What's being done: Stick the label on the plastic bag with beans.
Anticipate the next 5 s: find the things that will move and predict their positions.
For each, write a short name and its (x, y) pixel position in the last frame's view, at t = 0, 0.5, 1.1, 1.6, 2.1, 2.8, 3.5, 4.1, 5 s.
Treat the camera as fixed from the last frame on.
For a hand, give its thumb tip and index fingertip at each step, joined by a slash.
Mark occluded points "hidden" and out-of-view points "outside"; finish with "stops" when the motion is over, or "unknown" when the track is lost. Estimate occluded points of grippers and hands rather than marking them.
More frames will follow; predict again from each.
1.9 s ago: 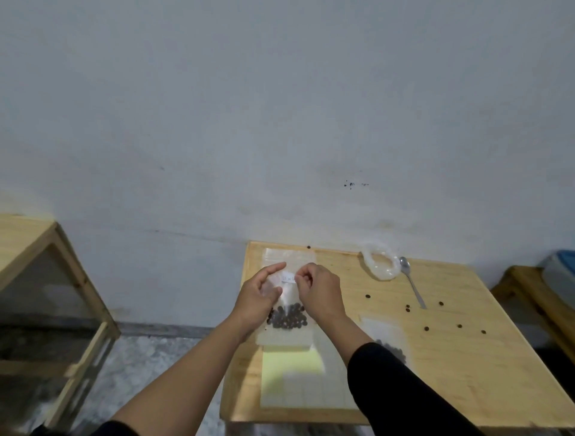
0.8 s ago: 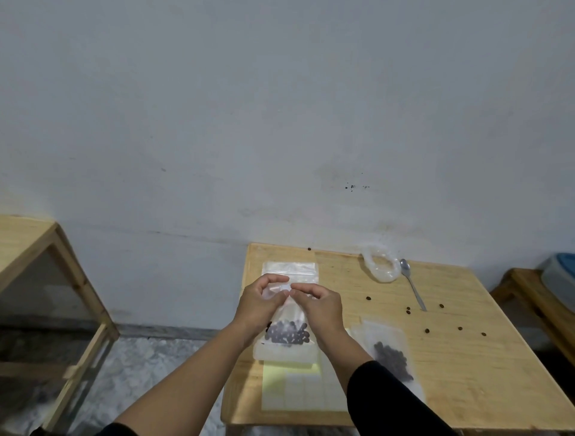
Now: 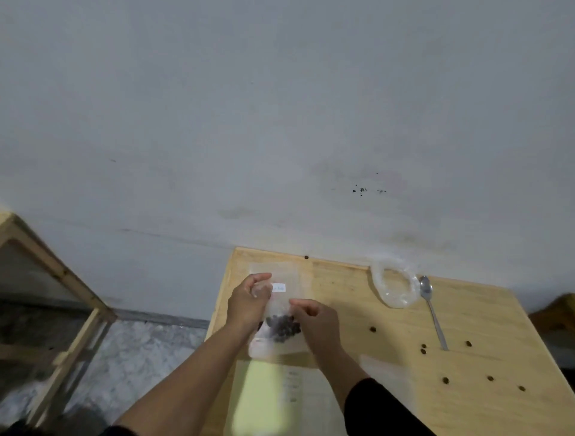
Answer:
clear zip pouch of beans: (388, 379) (388, 379) (388, 379) (375, 404) (374, 392) (240, 379) (248, 366) (251, 328) (249, 358)
small white label: (279, 288) (289, 294) (289, 297) (289, 297) (289, 297) (289, 297) (289, 297) hidden hidden
small white label: (293, 399) (293, 399) (293, 399) (293, 399) (293, 399) (295, 401) (275, 345) (253, 304) (247, 322)
left hand: (269, 283)/(272, 275) (276, 307)/(274, 294) (295, 334)/(296, 313) (371, 420)/(366, 377) (380, 412)/(375, 381) (227, 380)/(228, 357) (235, 354)/(239, 335) (246, 308)/(241, 293) (235, 312)/(240, 312)
right hand: (292, 308)/(288, 302) (303, 315)/(301, 306) (324, 360)/(336, 338) (402, 429)/(417, 410) (408, 420)/(423, 399) (295, 402)/(295, 410) (289, 347)/(284, 352) (260, 302)/(260, 305) (256, 322)/(250, 320)

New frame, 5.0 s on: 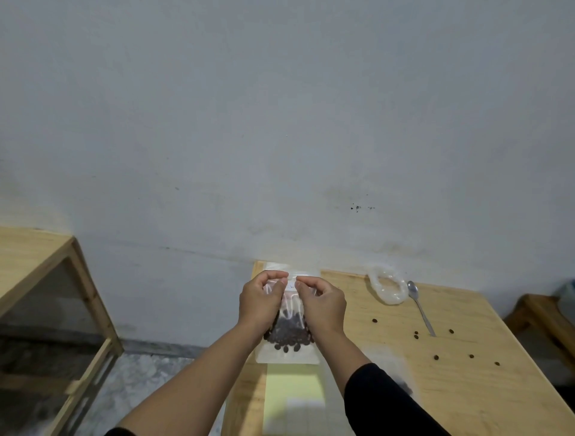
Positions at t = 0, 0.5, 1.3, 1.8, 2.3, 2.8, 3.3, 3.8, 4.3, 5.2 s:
clear zip pouch of beans: (289, 319) (292, 308) (306, 307) (307, 307) (307, 307) (307, 307) (307, 307) (307, 307) (307, 307) hidden
clear zip pouch of beans: (394, 373) (394, 373) (394, 373) (394, 373) (394, 373) (395, 394) (354, 364) (276, 364) (274, 361) (296, 311)
small white label: (291, 285) (294, 278) (305, 288) (306, 289) (306, 289) (306, 289) (306, 289) (306, 289) (306, 289) hidden
small white label: (315, 360) (315, 360) (315, 360) (315, 360) (315, 360) (315, 360) (315, 360) (315, 360) (315, 358) (296, 278)
left hand: (284, 276)/(288, 275) (284, 271)/(287, 266) (298, 303)/(292, 293) (296, 303)/(294, 283) (364, 380)/(357, 358) (392, 389)/(381, 364) (351, 342)/(349, 326) (271, 348)/(273, 330) (269, 345)/(272, 323) (290, 294)/(297, 269)
right hand: (299, 281)/(296, 278) (308, 301)/(306, 296) (316, 307)/(318, 305) (320, 321)/(322, 319) (384, 392)/(398, 371) (405, 388)/(413, 374) (368, 358)/(369, 345) (323, 365)/(323, 353) (321, 354)/(319, 350) (307, 274)/(304, 270)

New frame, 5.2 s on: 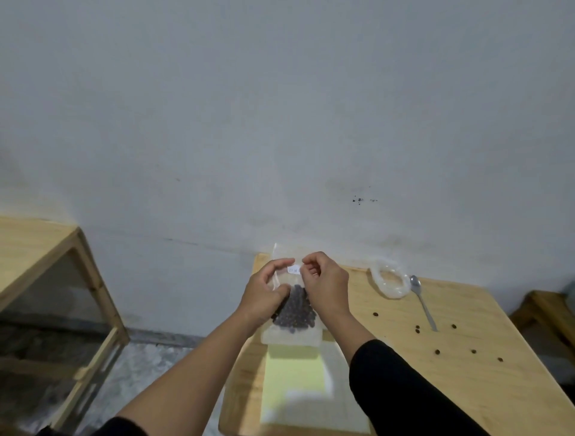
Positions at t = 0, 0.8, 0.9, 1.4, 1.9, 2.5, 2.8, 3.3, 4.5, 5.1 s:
clear zip pouch of beans: (294, 302) (294, 301) (295, 301) (290, 299) (293, 310) (312, 288) (310, 287) stops
clear zip pouch of beans: hidden hidden hidden hidden hidden hidden hidden hidden (388, 393) (308, 357)
small white label: (295, 270) (297, 272) (298, 273) (293, 269) (298, 279) (311, 271) (308, 273) (304, 278) stops
left hand: (288, 285)/(296, 261) (291, 267)/(294, 258) (293, 267)/(295, 259) (288, 264)/(287, 257) (288, 275)/(290, 269) (306, 285)/(298, 272) (302, 285)/(294, 274) (303, 281)/(297, 273) (383, 364)/(374, 351) (315, 330)/(313, 314)
right hand: (306, 266)/(303, 262) (305, 268)/(302, 271) (307, 267)/(303, 270) (298, 268)/(298, 264) (307, 269)/(304, 269) (323, 290)/(324, 286) (319, 283)/(319, 284) (317, 299)/(321, 299) (405, 372)/(400, 356) (338, 333)/(337, 320)

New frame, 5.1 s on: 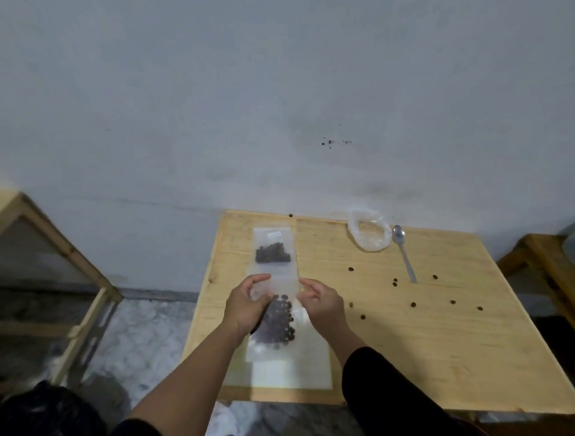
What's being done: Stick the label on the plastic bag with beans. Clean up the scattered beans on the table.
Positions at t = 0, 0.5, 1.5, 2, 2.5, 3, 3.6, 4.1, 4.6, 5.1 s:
clear zip pouch of beans: (273, 317) (232, 326) (245, 294) (241, 293) (245, 301) (255, 272) (276, 243) (274, 249) stops
small white label: (280, 303) (280, 303) (252, 258) (244, 254) (249, 260) (257, 242) (274, 224) (273, 232) stops
left hand: (274, 293)/(273, 277) (235, 303)/(233, 285) (250, 266)/(246, 244) (239, 251)/(236, 240) (242, 257)/(242, 255) (246, 236)/(251, 229) (269, 237)/(260, 223) (271, 240)/(265, 225) (307, 265)/(303, 244) (344, 307)/(330, 288)
right hand: (301, 295)/(301, 281) (283, 302)/(285, 294) (258, 256)/(261, 250) (249, 259)/(248, 254) (254, 259)/(254, 253) (263, 265)/(262, 253) (286, 236)/(286, 230) (286, 246)/(288, 242) (324, 292)/(328, 273) (365, 315)/(363, 315)

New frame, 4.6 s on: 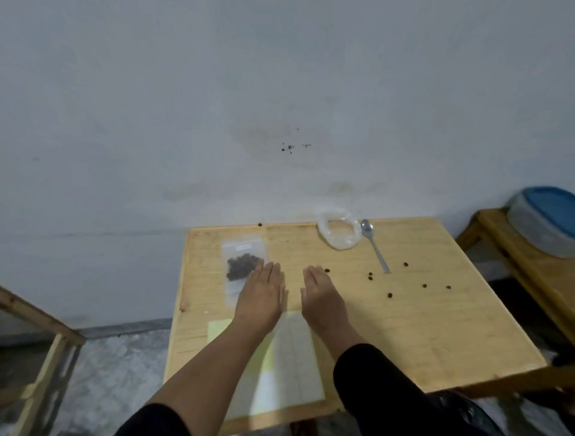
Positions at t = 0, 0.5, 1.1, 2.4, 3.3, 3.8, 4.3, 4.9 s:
dark coffee bean: (327, 271) (327, 271) (327, 271) (327, 271) (307, 247) hidden hidden hidden
left hand: (283, 277)/(276, 255) (326, 311)/(310, 294) (323, 312)/(306, 308) (323, 287)/(302, 269) (300, 258)/(282, 244) (293, 259)/(280, 247) stops
right hand: (303, 301)/(306, 281) (347, 315)/(345, 315) (346, 310)/(345, 312) (336, 266)/(332, 270) (300, 242)/(299, 243) (269, 224)/(257, 221) (272, 226)/(266, 225) (276, 230)/(275, 232)

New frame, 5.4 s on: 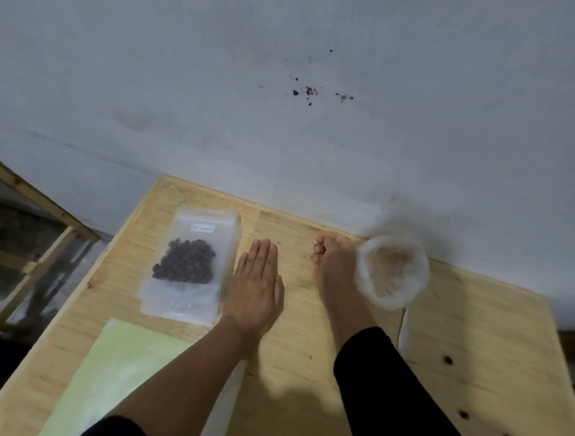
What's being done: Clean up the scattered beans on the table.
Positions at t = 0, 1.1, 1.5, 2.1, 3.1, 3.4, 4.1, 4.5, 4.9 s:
rolled-down clear plastic bag: (392, 271) (404, 275) stops
dark coffee bean: (380, 351) (380, 351) (380, 351) (380, 351) (380, 351) (380, 351) (380, 351) (389, 369) hidden
left hand: (280, 275)/(272, 240) (291, 276)/(290, 242) (327, 354)/(324, 309) (347, 398)/(339, 339) (357, 375)/(350, 325) (358, 376)/(350, 324) (371, 398)/(360, 333) (377, 403)/(368, 343) (414, 409)/(390, 345)
right hand: (328, 243)/(321, 238) (334, 262)/(324, 262) (376, 346)/(364, 340) (388, 408)/(390, 390) (373, 353)/(379, 337) (376, 355)/(377, 354) (423, 380)/(408, 379) (395, 376)/(394, 372) (471, 379)/(467, 375)

